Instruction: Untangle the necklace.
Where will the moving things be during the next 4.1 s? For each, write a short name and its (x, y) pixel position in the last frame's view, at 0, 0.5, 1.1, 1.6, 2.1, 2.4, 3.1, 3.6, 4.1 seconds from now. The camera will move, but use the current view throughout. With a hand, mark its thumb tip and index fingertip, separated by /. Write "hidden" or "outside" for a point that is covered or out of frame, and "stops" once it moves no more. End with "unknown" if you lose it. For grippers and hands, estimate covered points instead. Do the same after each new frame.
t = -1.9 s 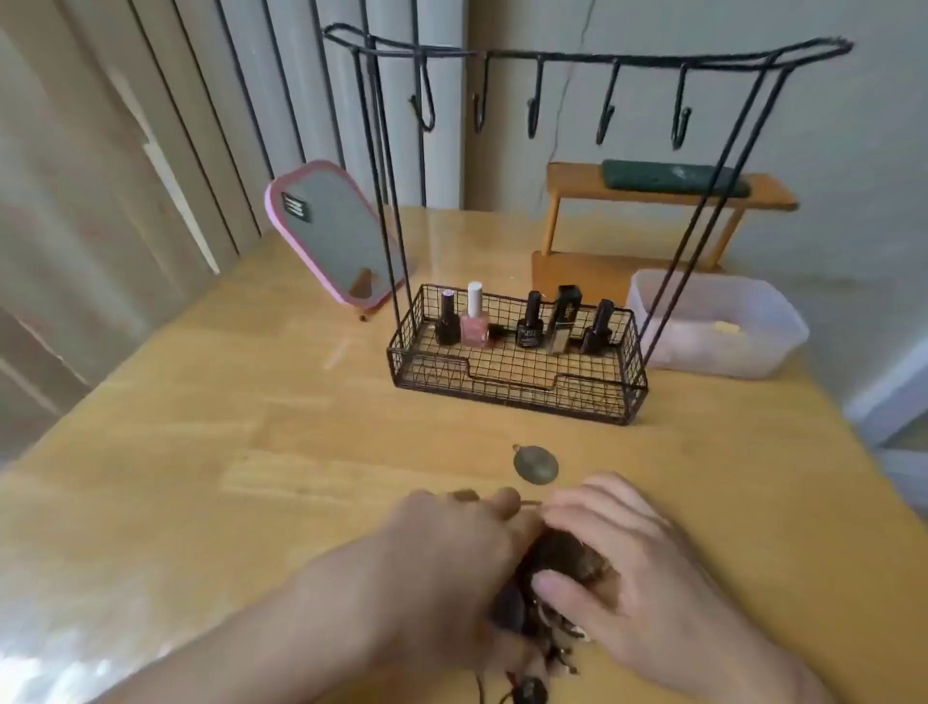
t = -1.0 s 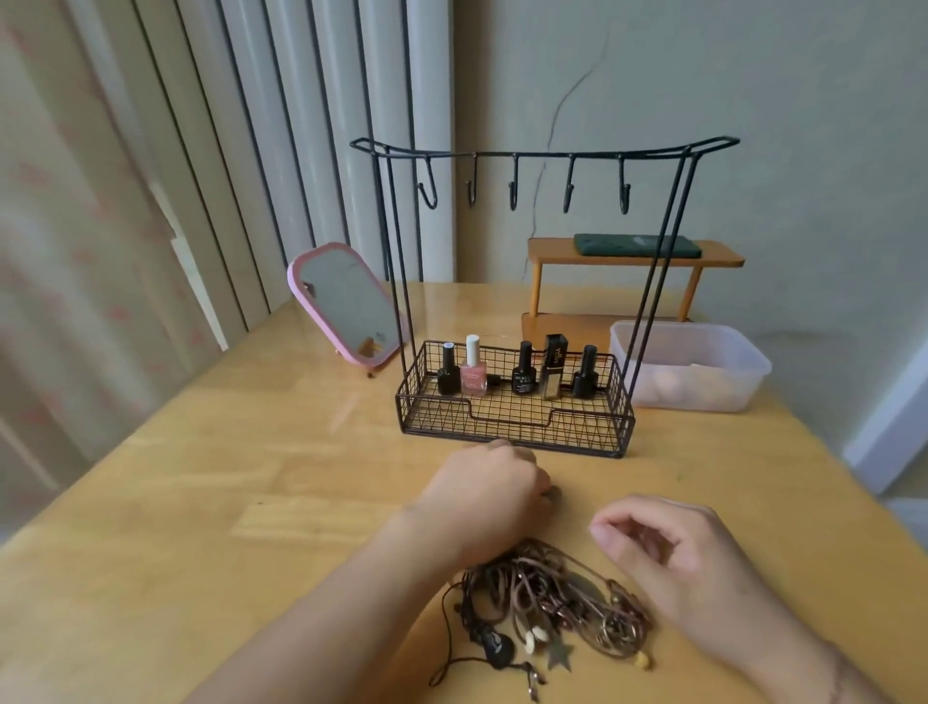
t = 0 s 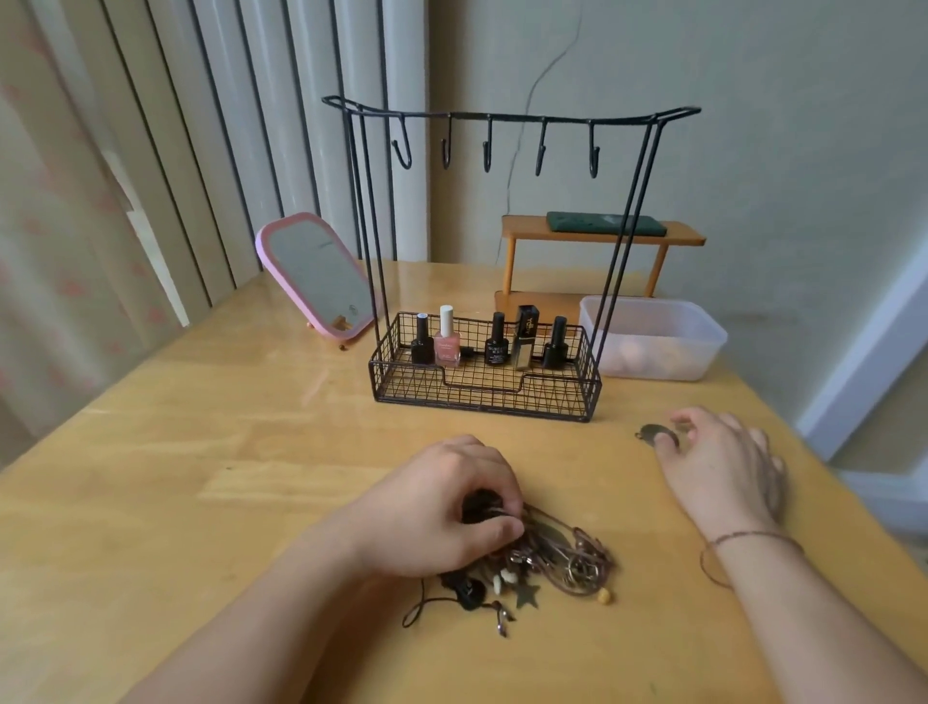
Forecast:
tangled bunch of cord necklaces: (525, 554) (497, 534) (496, 528) (519, 535) (535, 533) (509, 539) (547, 536) (562, 526) (551, 536)
left hand: (523, 523)/(520, 521) (498, 422)/(494, 432) (441, 572)/(400, 525) (446, 530)/(448, 521) (425, 545)/(439, 539) (426, 446)/(424, 447) (536, 482)/(525, 478) (440, 398)/(436, 371) (315, 372)/(331, 358)
right hand: (661, 431)/(673, 416) (543, 505)/(551, 508) (534, 513)/(511, 481) (523, 536)/(552, 541) (546, 547)/(527, 540) (489, 557)/(484, 541) (525, 461)/(516, 439) (530, 456)/(538, 488) (537, 525)/(510, 500)

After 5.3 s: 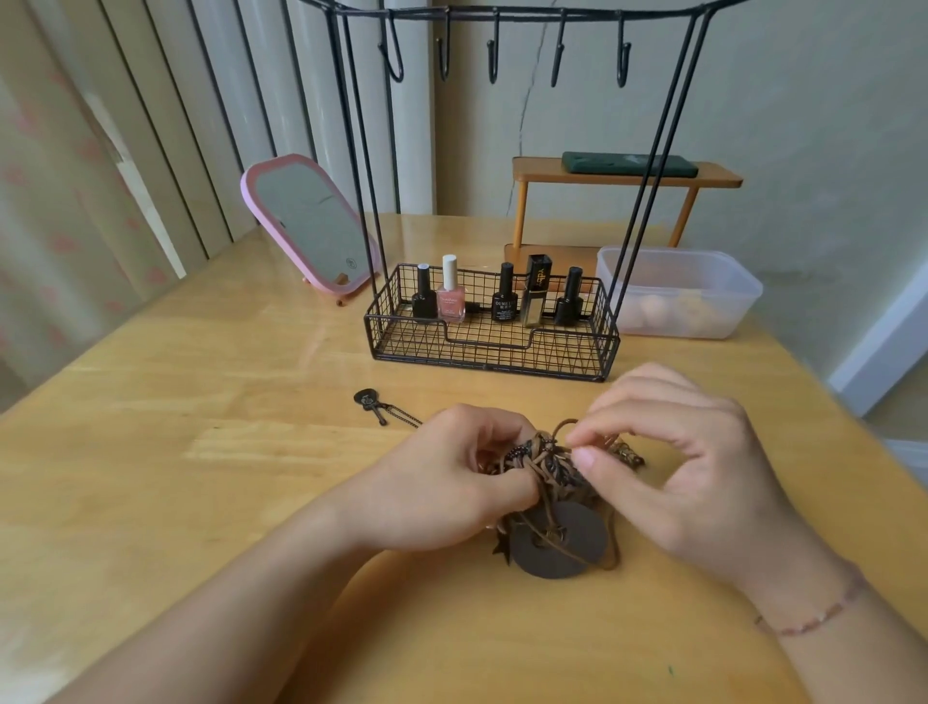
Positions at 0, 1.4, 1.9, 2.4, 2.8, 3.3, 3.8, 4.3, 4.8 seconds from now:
tangled bunch of cord necklaces: (551, 494) (543, 501) (529, 491) (524, 485) (517, 477) (485, 449) (512, 476) (510, 471) (527, 482)
left hand: (532, 482)/(533, 491) (525, 490)/(517, 507) (519, 469)/(505, 476) (503, 456)/(492, 463) (495, 461)/(489, 458) (465, 415)/(472, 404) (514, 491)/(517, 440) (520, 482)/(509, 429) (537, 449)/(535, 445)
right hand: (577, 444)/(569, 446) (636, 437)/(644, 444) (685, 366)/(684, 363) (654, 377)/(648, 385) (659, 380)/(654, 383) (655, 377)/(649, 383) (595, 435)/(680, 478) (518, 475)/(534, 473) (552, 441)/(540, 450)

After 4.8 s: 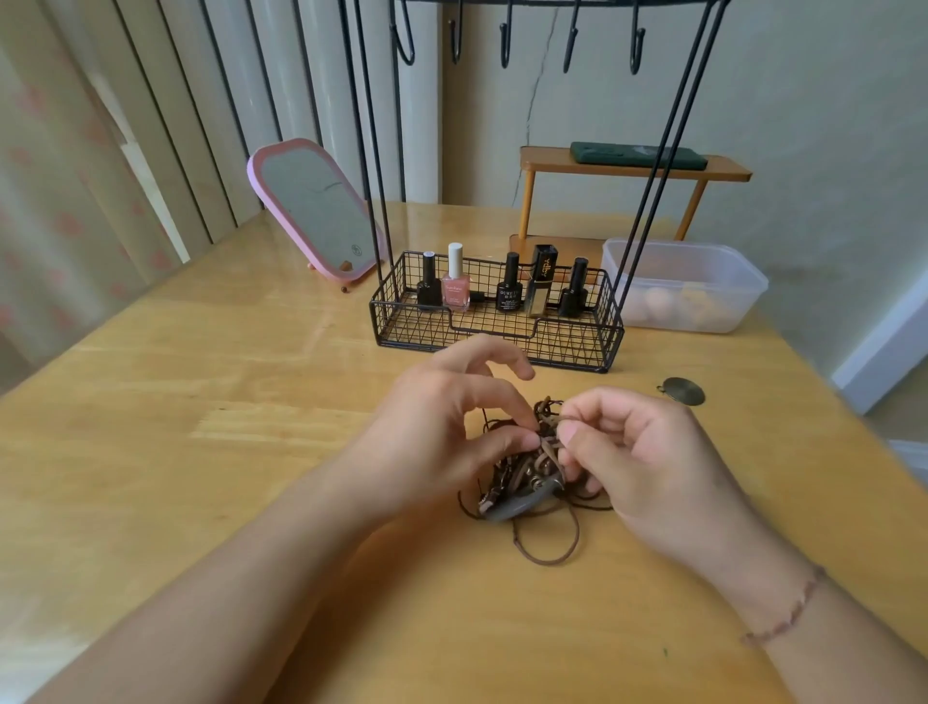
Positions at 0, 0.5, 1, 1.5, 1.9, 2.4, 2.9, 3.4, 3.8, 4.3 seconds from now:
tangled bunch of cord necklaces: (529, 467) (535, 451) (544, 474) (536, 475) (510, 446) (548, 481) (609, 507) (607, 488) (556, 444) (546, 438)
left hand: (540, 435)/(538, 431) (519, 386)/(525, 397) (550, 410)/(555, 404) (505, 425)/(518, 419) (471, 393)/(502, 397) (563, 431)/(550, 369) (616, 477)/(606, 450) (611, 453)/(604, 463) (544, 402)/(533, 427) (446, 377)/(441, 390)
right hand: (556, 427)/(543, 436) (597, 419)/(584, 402) (552, 428)/(555, 431) (585, 456)/(628, 502) (747, 371)/(736, 417) (658, 344)/(633, 274) (707, 318)/(689, 243) (721, 316)/(690, 253) (704, 342)/(656, 306) (732, 324)/(693, 298)

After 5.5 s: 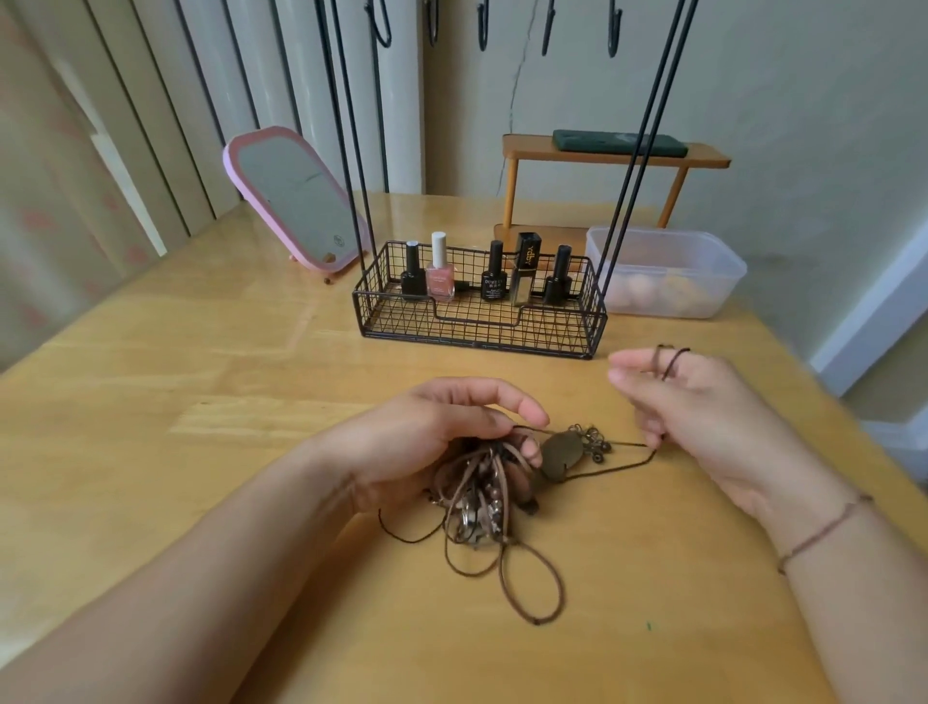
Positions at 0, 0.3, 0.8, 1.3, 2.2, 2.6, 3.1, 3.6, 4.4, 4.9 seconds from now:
tangled bunch of cord necklaces: (490, 486) (500, 463) (496, 466) (509, 472) (541, 442) (543, 433) (541, 440) (513, 442) (506, 441) (511, 450)
left hand: (513, 426)/(548, 421) (499, 404)/(530, 395) (469, 446)/(538, 372) (469, 480)/(558, 368) (493, 408)/(513, 362) (503, 364)/(512, 376) (510, 402)/(517, 411) (453, 404)/(491, 382) (470, 407)/(507, 386) (473, 422)/(496, 402)
right hand: (609, 369)/(602, 362) (604, 380)/(619, 388) (569, 405)/(564, 367) (586, 375)/(593, 396) (561, 398)/(529, 377) (549, 426)/(544, 423) (561, 392)/(544, 402) (544, 424)/(529, 400) (519, 415)/(514, 413) (600, 399)/(582, 405)

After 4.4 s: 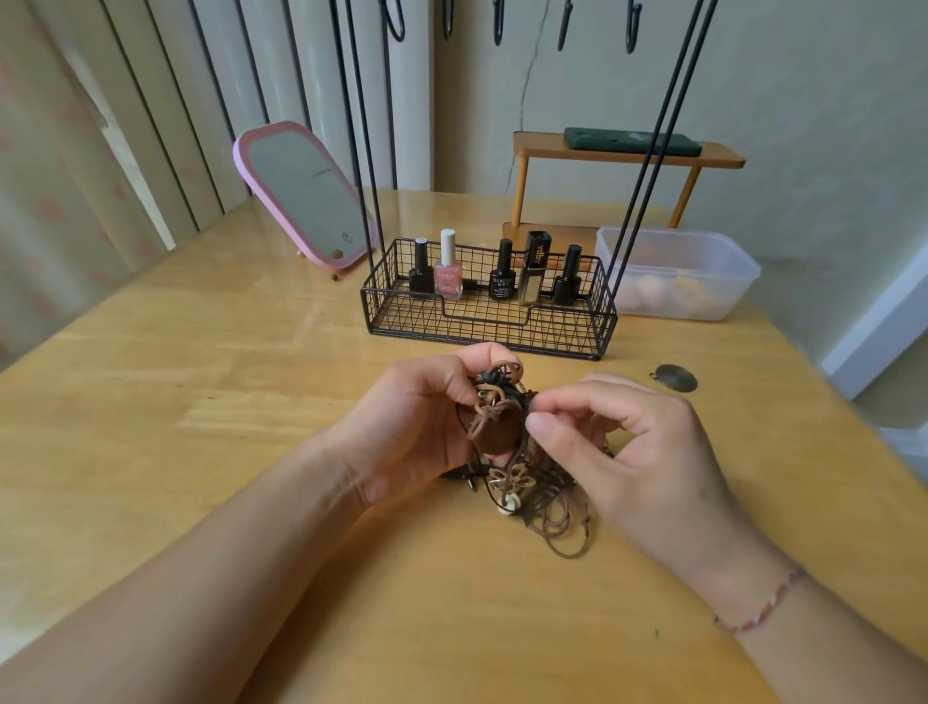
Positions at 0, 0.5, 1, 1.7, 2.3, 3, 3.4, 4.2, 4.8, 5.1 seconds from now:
tangled bunch of cord necklaces: (515, 443) (520, 452) (524, 458) (464, 420) (459, 455) (493, 496) (480, 499) (494, 488) (484, 458) (498, 461)
left hand: (479, 408)/(516, 387) (481, 422)/(505, 402) (495, 433)/(507, 418) (404, 375)/(430, 364) (457, 399)/(461, 400) (456, 517)/(496, 449) (434, 538)/(499, 381) (457, 466)/(485, 431) (487, 402)/(529, 390) (564, 495)/(559, 444)
right hand: (529, 417)/(523, 414) (611, 402)/(593, 407) (551, 416)/(552, 426) (794, 301)/(784, 328) (509, 450)/(488, 407) (531, 453)/(536, 471) (495, 470)/(463, 446) (728, 291)/(722, 319) (592, 465)/(686, 481) (618, 472)/(718, 482)

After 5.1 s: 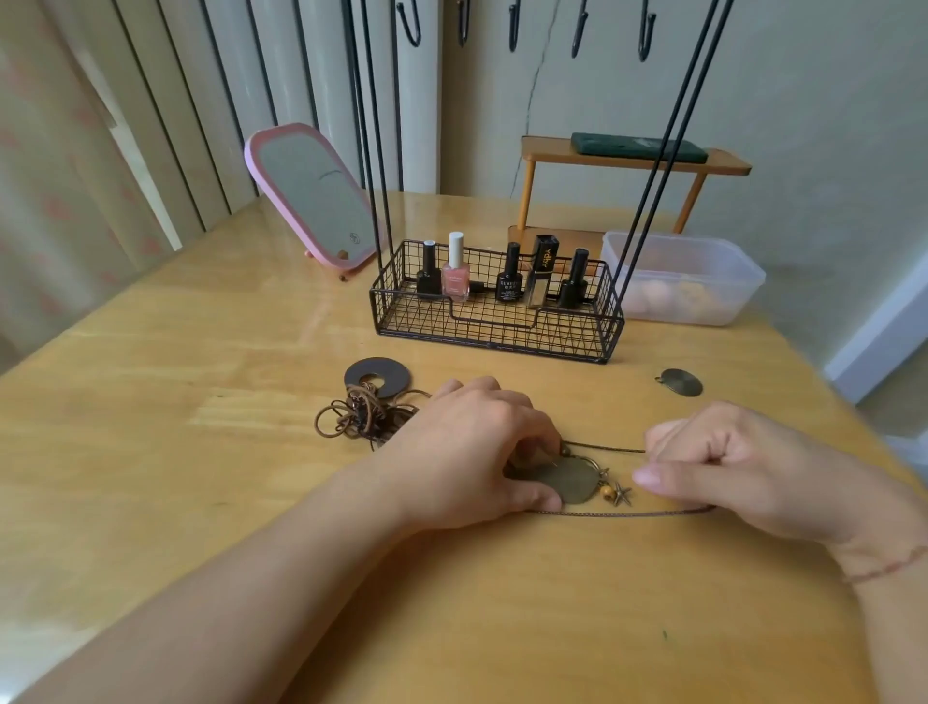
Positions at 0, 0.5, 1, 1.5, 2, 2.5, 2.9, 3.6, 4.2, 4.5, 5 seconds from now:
tangled bunch of cord necklaces: (508, 462) (458, 446) (446, 428) (466, 430) (493, 438) (510, 413) (499, 436) (496, 439) (516, 431) (514, 441) (519, 445)
left hand: (572, 497)/(567, 446) (483, 330)/(501, 331) (217, 260)/(233, 248) (418, 366)/(411, 357) (477, 443)/(493, 415) (478, 418)/(497, 395) (522, 417)/(525, 411) (520, 405)/(523, 374) (511, 430)/(543, 383) (534, 403)/(539, 386) (535, 423)/(541, 379)
right hand: (629, 474)/(727, 485) (618, 530)/(719, 515) (679, 444)/(768, 450) (589, 410)/(575, 406) (539, 408)/(546, 423) (630, 337)/(620, 370) (744, 307)/(729, 313) (534, 438)/(541, 436) (537, 417)/(536, 373) (553, 410)/(564, 401) (565, 422)/(559, 400)

